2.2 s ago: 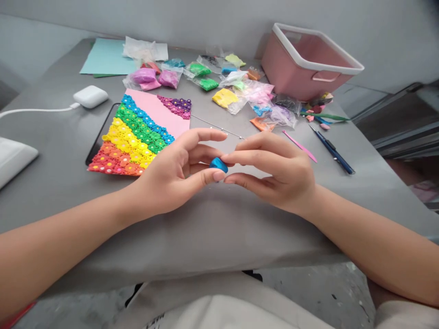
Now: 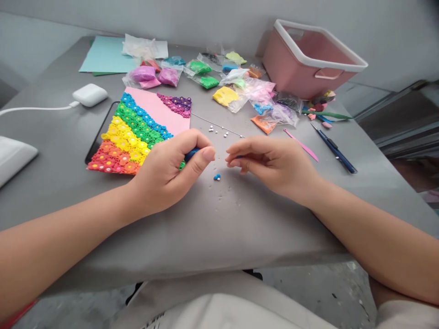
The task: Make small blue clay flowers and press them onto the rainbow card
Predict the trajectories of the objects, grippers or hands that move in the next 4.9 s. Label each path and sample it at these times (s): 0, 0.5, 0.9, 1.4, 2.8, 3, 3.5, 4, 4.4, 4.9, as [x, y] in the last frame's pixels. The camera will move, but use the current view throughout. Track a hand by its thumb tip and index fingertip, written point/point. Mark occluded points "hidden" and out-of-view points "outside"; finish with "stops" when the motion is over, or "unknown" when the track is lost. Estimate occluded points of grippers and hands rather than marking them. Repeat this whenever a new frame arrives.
lump of blue clay: [192, 154] hidden hidden hidden hidden hidden hidden hidden hidden [196, 169]
left hand: [214, 151]/[210, 163] [208, 168]/[221, 173] [215, 176]/[222, 169] [216, 180]/[220, 178] [213, 179]/[221, 175] [213, 177]/[220, 175] [212, 176]/[221, 176] [212, 177]/[219, 176] [211, 177]/[220, 174] [203, 173]/[224, 162]
right hand: [234, 162]/[228, 159] [235, 157]/[232, 160] [233, 156]/[238, 164] [236, 152]/[234, 159] [228, 184]/[221, 178] [232, 183]/[225, 179] [227, 176]/[225, 179] [223, 177]/[220, 179] [226, 175]/[222, 178] [230, 167]/[222, 170]

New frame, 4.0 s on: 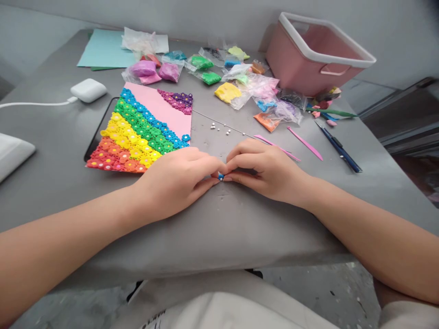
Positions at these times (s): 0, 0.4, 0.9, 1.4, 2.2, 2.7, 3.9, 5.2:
lump of blue clay: hidden hidden [198, 167] [222, 175] [223, 169] [218, 164] [204, 148] hidden
left hand: [214, 176]/[221, 175] [214, 175]/[222, 172] [205, 172]/[227, 160] [224, 183]/[230, 143] [227, 183]/[227, 149] [228, 176]/[234, 160] [226, 149]/[227, 151] [214, 175]/[227, 168]
right hand: [226, 176]/[222, 177] [228, 174]/[224, 177] [233, 166]/[225, 169] [232, 182]/[220, 175] [252, 154]/[239, 159] [266, 140]/[258, 153] [239, 161]/[231, 164] [239, 155]/[236, 163]

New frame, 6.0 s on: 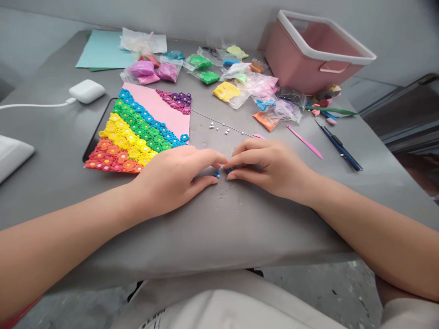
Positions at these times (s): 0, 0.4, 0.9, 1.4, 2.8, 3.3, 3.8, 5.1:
lump of blue clay: hidden hidden hidden hidden [208, 156] [219, 175] [221, 175] hidden
left hand: [212, 176]/[222, 166] [213, 176]/[222, 166] [212, 176]/[220, 166] [212, 176]/[220, 168] [211, 165]/[223, 134] [230, 180]/[232, 164] [235, 178]/[229, 167] [219, 172]/[221, 164]
right hand: [228, 173]/[223, 172] [231, 174]/[223, 173] [228, 170]/[221, 176] [225, 173]/[219, 178] [238, 165]/[222, 170] [235, 178]/[228, 192] [234, 183]/[231, 173] [245, 153]/[240, 153]

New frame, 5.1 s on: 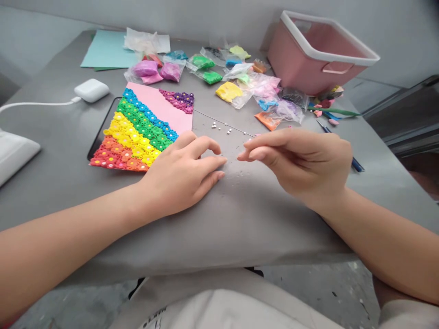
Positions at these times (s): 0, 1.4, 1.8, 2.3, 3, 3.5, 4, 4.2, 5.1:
small blue clay flower: hidden [238, 180] [242, 180] [242, 184] [242, 175] [240, 180] [238, 185] [244, 192] [247, 196]
left hand: [221, 171]/[223, 163] [245, 178]/[244, 178] [243, 179]/[247, 177] [244, 194]/[246, 183] [239, 189]/[229, 163] [242, 190]/[236, 162] [246, 193]/[248, 164] [247, 190]/[254, 166] [250, 198]/[253, 167]
right hand: [248, 153]/[243, 152] [245, 184]/[236, 190] [245, 194]/[235, 184] [246, 196]/[238, 183] [238, 181]/[239, 178] [241, 178]/[235, 185] [244, 181]/[237, 182] [245, 187]/[237, 196] [244, 192]/[235, 192]

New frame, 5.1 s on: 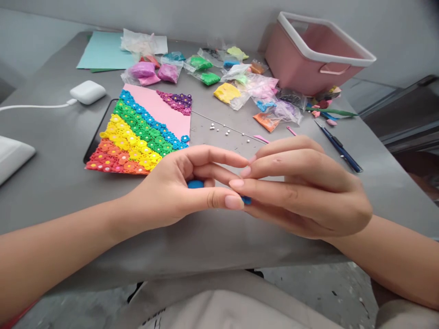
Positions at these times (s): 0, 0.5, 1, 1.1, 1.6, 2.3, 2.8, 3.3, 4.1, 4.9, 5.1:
small blue clay flower: [246, 200] [245, 204] [245, 207] [246, 210] [242, 207] [241, 202] [246, 206] [244, 190] [239, 182] [237, 169] [252, 143]
left hand: [249, 202]/[251, 169] [247, 210]/[251, 165] [249, 216]/[255, 163] [248, 218]/[256, 164] [250, 221]/[252, 161] [252, 216]/[255, 160] [252, 215]/[256, 166] [258, 184]/[249, 154] [248, 181]/[236, 145] [232, 154]/[230, 148] [195, 141]/[187, 131]
right hand: [242, 196]/[234, 196] [240, 203]/[233, 202] [243, 201]/[238, 206] [243, 202]/[238, 207] [245, 205]/[237, 208] [249, 205]/[239, 208] [253, 204]/[237, 205] [229, 197]/[229, 192] [231, 189]/[227, 186] [238, 172]/[231, 175] [243, 151]/[241, 147]

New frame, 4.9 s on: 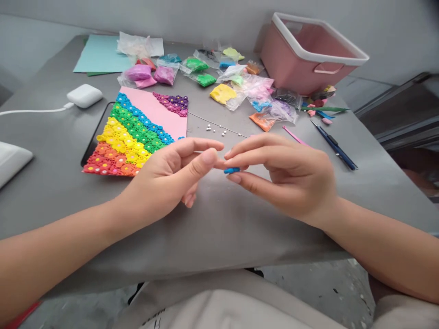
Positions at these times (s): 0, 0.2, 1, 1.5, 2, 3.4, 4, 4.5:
small blue clay flower: [232, 170] [247, 144] [244, 136] [246, 130] hidden [177, 150] [177, 151] [173, 150]
pink card with rainbow clay flowers: [139, 132] [144, 132] [148, 143] [147, 147] [144, 151] stops
left hand: [226, 155]/[225, 149] [191, 142]/[184, 133] [184, 165]/[168, 159] [141, 100]/[132, 89] [157, 118]/[162, 121] [143, 106]/[148, 118] stops
right hand: [233, 173]/[226, 175] [238, 152]/[236, 148] [239, 141]/[241, 132] [243, 135]/[245, 124] [214, 148]/[206, 149] [173, 148]/[171, 151] [175, 148]/[173, 153] [181, 136]/[179, 147]

